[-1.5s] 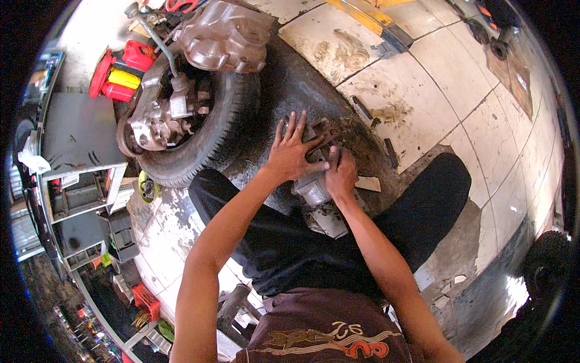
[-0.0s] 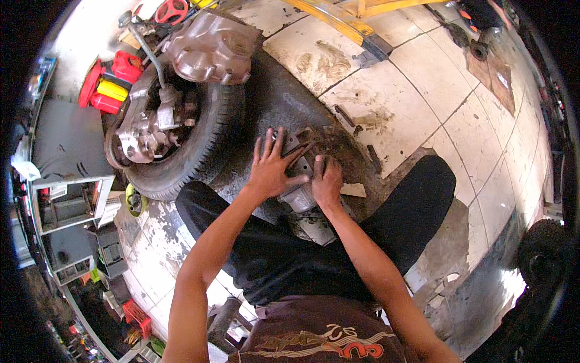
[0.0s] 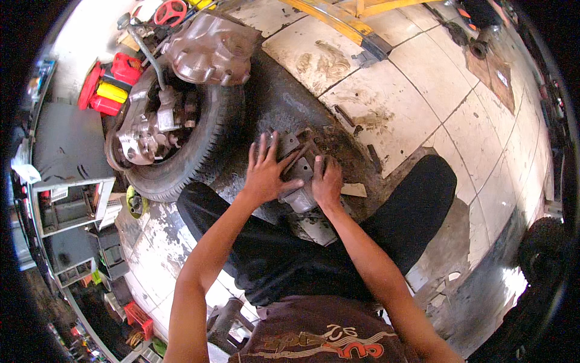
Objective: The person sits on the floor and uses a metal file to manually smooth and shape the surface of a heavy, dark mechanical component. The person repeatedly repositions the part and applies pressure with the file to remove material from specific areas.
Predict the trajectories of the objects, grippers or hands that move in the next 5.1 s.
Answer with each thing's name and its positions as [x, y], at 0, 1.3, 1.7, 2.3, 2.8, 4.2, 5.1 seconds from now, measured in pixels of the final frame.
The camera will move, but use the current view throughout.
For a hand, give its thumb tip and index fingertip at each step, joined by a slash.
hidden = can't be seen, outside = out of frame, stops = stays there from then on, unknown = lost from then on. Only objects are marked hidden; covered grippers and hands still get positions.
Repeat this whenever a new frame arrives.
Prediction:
short flat metal file: [297, 157] hidden [302, 151] [297, 160] [288, 164] hidden [287, 162]

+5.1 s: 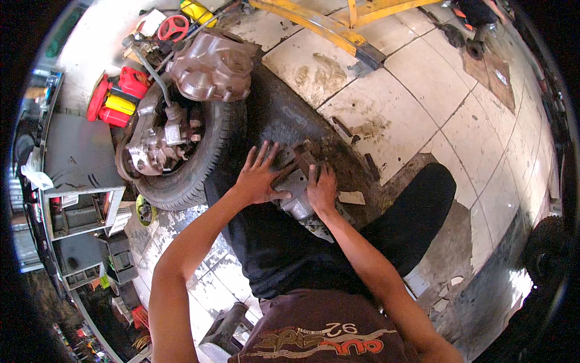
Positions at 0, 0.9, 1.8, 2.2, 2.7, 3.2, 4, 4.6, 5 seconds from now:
short flat metal file: [285, 172] [291, 170] [302, 164] [289, 170] [297, 164] [297, 167] [291, 169] [283, 176] [278, 180]
left hand: [291, 195]/[295, 162] [296, 194]/[302, 160] [307, 185]/[310, 155] [290, 195]/[293, 163] [302, 190]/[302, 158] [304, 188]/[303, 157] [298, 191]/[300, 159] unknown

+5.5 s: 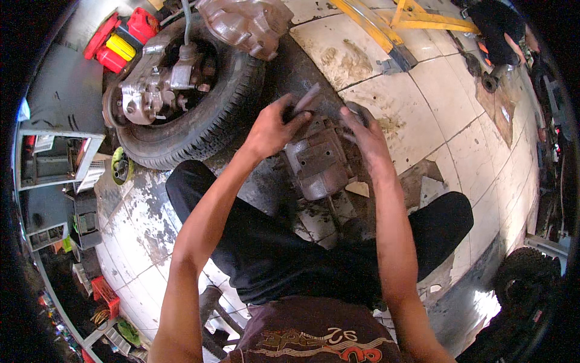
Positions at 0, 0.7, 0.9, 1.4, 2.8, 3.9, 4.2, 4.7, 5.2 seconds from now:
dark metal gearbox housing: [318, 161] [312, 159] [310, 157] [307, 148] [325, 153] [327, 153] [320, 146] [326, 150] [326, 149]
short flat metal file: [306, 99] hidden hidden hidden hidden hidden hidden hidden [239, 208]
left hand: [308, 117]/[298, 110] [253, 92]/[246, 90] [242, 104]/[228, 100] [245, 104]/[218, 94] [337, 121]/[332, 122] [308, 121]/[305, 121] [300, 126]/[293, 126] [295, 124]/[286, 122] [241, 154]/[233, 135]
right hand: [347, 113]/[349, 111] [325, 141]/[340, 131] [311, 146]/[329, 133] [304, 145]/[328, 127] [303, 150]/[328, 131] [327, 169]/[314, 148] [327, 167]/[309, 144] [319, 161]/[313, 139] [299, 109]/[300, 107]

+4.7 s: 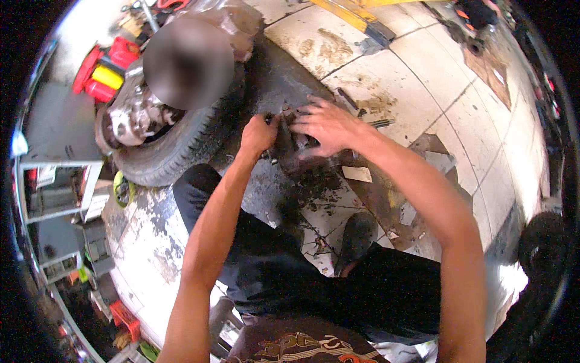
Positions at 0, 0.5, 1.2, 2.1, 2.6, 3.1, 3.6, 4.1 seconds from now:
left hand: [278, 118]/[270, 119] [221, 153]/[212, 136] [249, 105]/[240, 99] [259, 76]/[266, 74] [286, 88]/[289, 88] [288, 86]/[290, 87] [284, 85]/[286, 87] [281, 85]/[283, 88]
right hand: [306, 150]/[296, 129] [276, 100]/[278, 99] [283, 98]/[274, 89] [285, 153]/[299, 111] [282, 148]/[305, 117] [282, 147]/[305, 118] [283, 140]/[302, 110] [282, 139]/[301, 115]

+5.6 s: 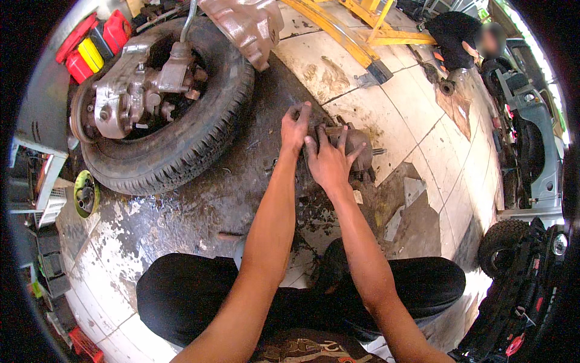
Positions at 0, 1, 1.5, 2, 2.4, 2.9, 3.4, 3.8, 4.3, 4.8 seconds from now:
left hand: [307, 102]/[303, 108] [302, 106]/[302, 111] [298, 105]/[295, 109] [302, 106]/[298, 108] [299, 107]/[298, 111] [302, 111]/[298, 115] [305, 112]/[299, 114] stops
right hand: [306, 148]/[324, 131] [308, 146]/[322, 129] [303, 156]/[321, 135] [307, 148]/[323, 131] [304, 142]/[320, 130] [302, 142]/[318, 138] [302, 139]/[318, 127] [297, 139]/[316, 125] [301, 151]/[321, 134] unknown

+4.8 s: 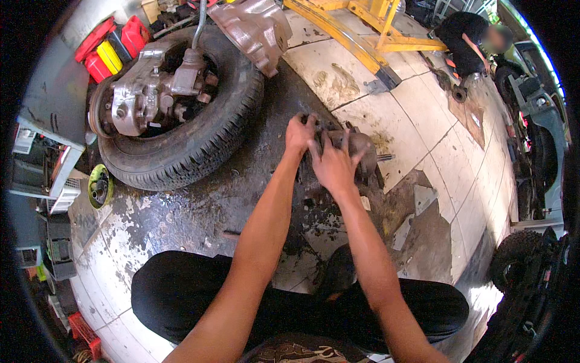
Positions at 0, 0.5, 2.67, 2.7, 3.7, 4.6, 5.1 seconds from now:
dark metal gearbox housing: [343, 158] [338, 158] [330, 161] [331, 160] [333, 144] [324, 157] [331, 157]
left hand: [314, 115]/[306, 117] [308, 115]/[305, 118] [305, 116]/[294, 114] [302, 113]/[291, 110] [257, 124]/[262, 114] [289, 129]/[282, 120] [309, 184]/[309, 147]

